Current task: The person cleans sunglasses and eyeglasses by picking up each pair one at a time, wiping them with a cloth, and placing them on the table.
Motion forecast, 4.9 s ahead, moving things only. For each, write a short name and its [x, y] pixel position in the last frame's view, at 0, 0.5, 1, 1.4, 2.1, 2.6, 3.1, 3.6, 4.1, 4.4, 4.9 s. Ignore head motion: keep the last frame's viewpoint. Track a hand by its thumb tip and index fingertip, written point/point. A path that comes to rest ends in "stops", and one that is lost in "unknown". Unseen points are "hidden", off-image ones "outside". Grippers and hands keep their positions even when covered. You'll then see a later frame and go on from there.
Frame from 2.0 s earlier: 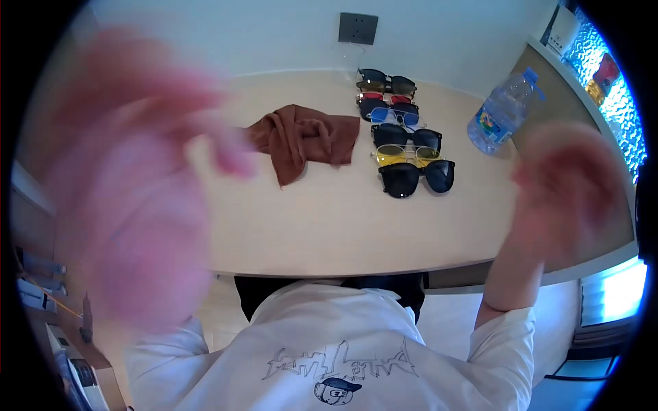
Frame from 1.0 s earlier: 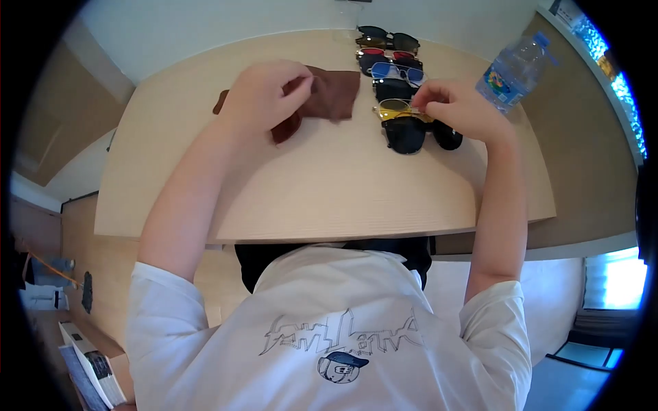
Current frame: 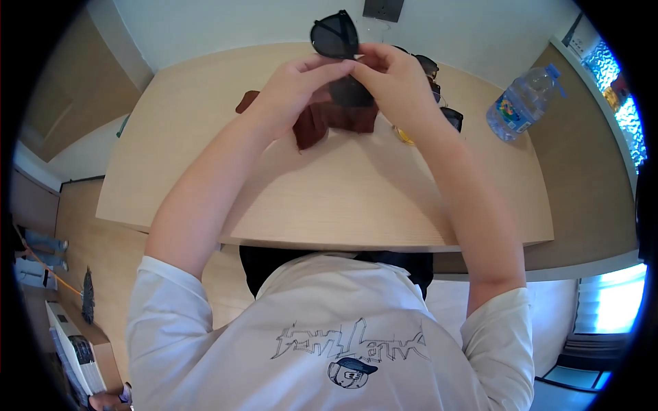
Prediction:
black sunglasses: [343, 60] [291, 42] [326, 37] [323, 41] [291, 37] [282, 40] [312, 57] [288, 45] [269, 37] [287, 51] [309, 52]
brown cleaning cloth: [319, 118] [315, 106] [344, 95] [348, 97] [320, 105] [332, 107] [350, 127] [364, 128] [324, 106] [414, 87] [392, 69]
left hand: [348, 66]/[354, 65] [293, 34]/[302, 46] [343, 78]/[314, 58] [326, 76]/[307, 71] [311, 42]/[308, 43] [306, 35]/[304, 38] [336, 64]/[339, 62] [314, 53]/[311, 47] [318, 46]/[321, 46] [305, 44]/[318, 50] [308, 39]/[314, 53]
right hand: [351, 69]/[358, 55] [356, 108]/[357, 98] [386, 41]/[376, 37] [394, 42]/[388, 37] [335, 102]/[342, 104] [371, 72]/[347, 77] [397, 55]/[370, 52] [390, 66]/[354, 69] [425, 62]/[380, 45] [396, 66]/[377, 49] [424, 43]/[400, 32]

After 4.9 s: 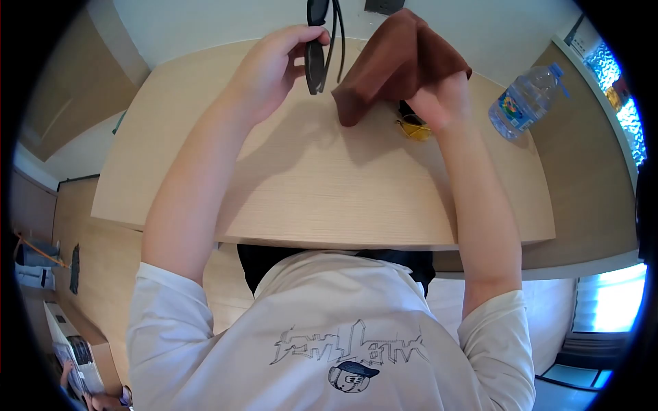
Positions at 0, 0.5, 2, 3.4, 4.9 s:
black sunglasses: [319, 39] [362, 74] [348, 58] [341, 75] [312, 38]
brown cleaning cloth: [399, 62] [406, 65] [340, 131] [386, 87] [361, 101]
left hand: [315, 28]/[320, 43] [352, 66]/[372, 80] [338, 45]/[351, 55] [352, 74]/[333, 78] [320, 26]/[308, 39]
right hand: [432, 37]/[407, 26] [392, 42]/[365, 42] [352, 84]/[337, 76] [390, 50]/[380, 40] [357, 117]/[360, 105]

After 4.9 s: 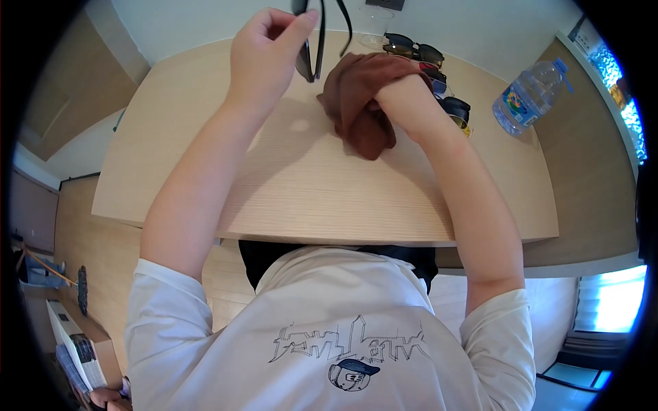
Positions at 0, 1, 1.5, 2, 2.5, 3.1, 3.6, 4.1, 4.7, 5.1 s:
black sunglasses: [311, 31] [354, 44] [320, 37] [329, 43] [326, 44] [336, 48] [345, 65] [348, 67] [336, 70] [334, 50]
brown cleaning cloth: [362, 95] [375, 90] [392, 67] [400, 92] [361, 115] [372, 110] [384, 101] [394, 90] [407, 87] [399, 95]
left hand: [319, 19]/[307, 31] [358, 63]/[338, 69] [330, 29]/[316, 42] [317, 22]/[331, 39] [322, 24]/[331, 45] [338, 28]/[342, 48] [351, 52]/[341, 66] [353, 61]/[338, 69] [352, 63]/[330, 71] [339, 34]/[332, 52]
right hand: [359, 111]/[361, 99] [381, 66]/[372, 66] [427, 33]/[417, 27] [425, 34]/[395, 31] [342, 111]/[335, 109] [351, 96]/[347, 106] [399, 36]/[372, 42] [416, 27]/[385, 33] [387, 59]/[378, 49] [380, 73]/[369, 74]

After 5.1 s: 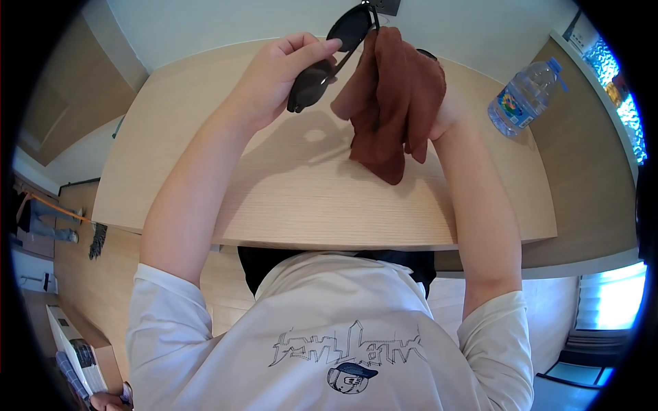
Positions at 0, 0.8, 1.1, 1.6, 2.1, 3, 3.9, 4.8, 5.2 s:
black sunglasses: [329, 58] [331, 53] [353, 84] [358, 81] [352, 80] [340, 57] [330, 63] [291, 58] [281, 82]
brown cleaning cloth: [393, 101] [376, 94] [390, 82] [394, 84] [390, 86] [359, 111] [378, 90] [369, 92] [368, 95]
left hand: [333, 42]/[327, 59] [318, 34]/[330, 51] [352, 77]/[351, 85] [350, 78]/[346, 85] [342, 73]/[343, 79] [333, 57]/[336, 65] [333, 57]/[326, 67] [292, 50]/[291, 58] [286, 63]/[288, 62]
right hand: [374, 80]/[363, 81] [360, 89]/[360, 66] [384, 116]/[371, 82] [390, 114]/[371, 83] [357, 75]/[360, 57] [333, 105]/[325, 106] [364, 107]/[362, 81] [346, 105]/[349, 93] [347, 104]/[350, 96]

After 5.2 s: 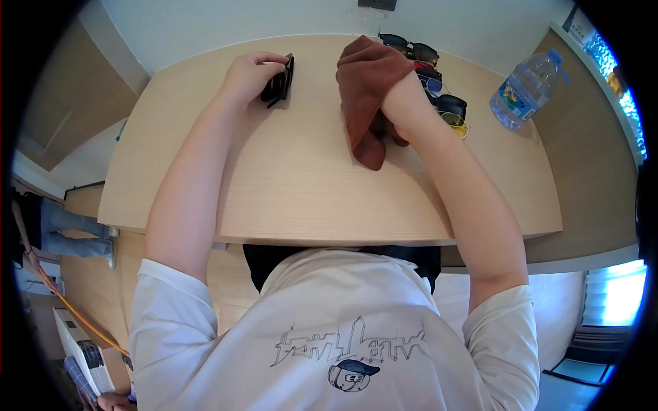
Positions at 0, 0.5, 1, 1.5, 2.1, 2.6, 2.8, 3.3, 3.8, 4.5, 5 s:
black sunglasses: [280, 80] [280, 79] [274, 50] [276, 39] stops
brown cleaning cloth: [366, 90] [366, 92] [347, 104] [343, 110] [333, 208] [342, 205] [336, 206] [364, 150] [391, 96] [393, 99] [394, 102]
yellow-lens glasses: [454, 124] [454, 124] [454, 124] [454, 124] [458, 123] [468, 140] [480, 133] [372, 33] [344, 52] [368, 87] [362, 77]
left hand: [284, 61]/[286, 61] [273, 74]/[288, 66] [269, 52]/[267, 47] [274, 42]/[273, 31] [437, 109]/[434, 101] [439, 136]/[432, 126] [441, 133]/[432, 125] [342, 54]/[331, 49] [317, 53]/[322, 38] [340, 81]/[353, 76] [348, 71]/[343, 72]
right hand: [345, 99]/[349, 91] [348, 103]/[348, 95] [332, 133]/[328, 116] [330, 142]/[336, 124] [332, 228]/[311, 230] [340, 236]/[320, 234] [333, 231]/[319, 232] [344, 172]/[336, 176] [369, 122]/[378, 83] [381, 104]/[379, 95] [375, 115]/[371, 70]

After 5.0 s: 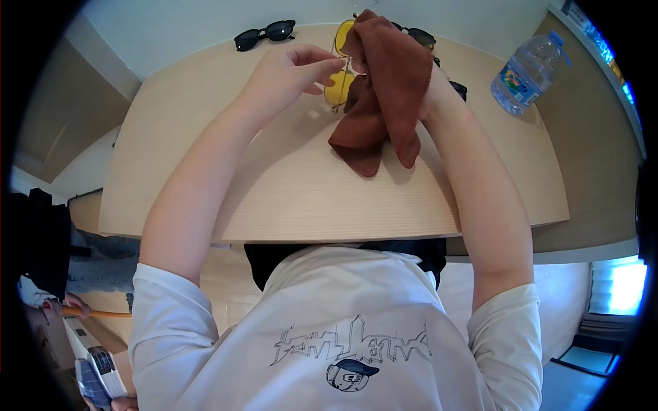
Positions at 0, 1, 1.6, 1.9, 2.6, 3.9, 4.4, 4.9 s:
brown cleaning cloth: [389, 90] [385, 93] [358, 97] [353, 95] [401, 67] [341, 107] [344, 101] [364, 80]
yellow-lens glasses: [343, 64] [280, 34] [296, 30] [303, 47] [287, 99] [293, 57] [294, 58] [296, 62]
left hand: [337, 60]/[333, 62] [279, 35]/[277, 35] [297, 27]/[297, 28] [307, 42]/[305, 47] [294, 91]/[282, 97] [301, 54]/[296, 59] stops
right hand: [369, 104]/[362, 57] [341, 84]/[339, 63] [357, 112]/[344, 73] [366, 116]/[336, 74] [390, 71]/[399, 46] [315, 113]/[306, 85] [316, 107]/[305, 75] [341, 78]/[334, 49]

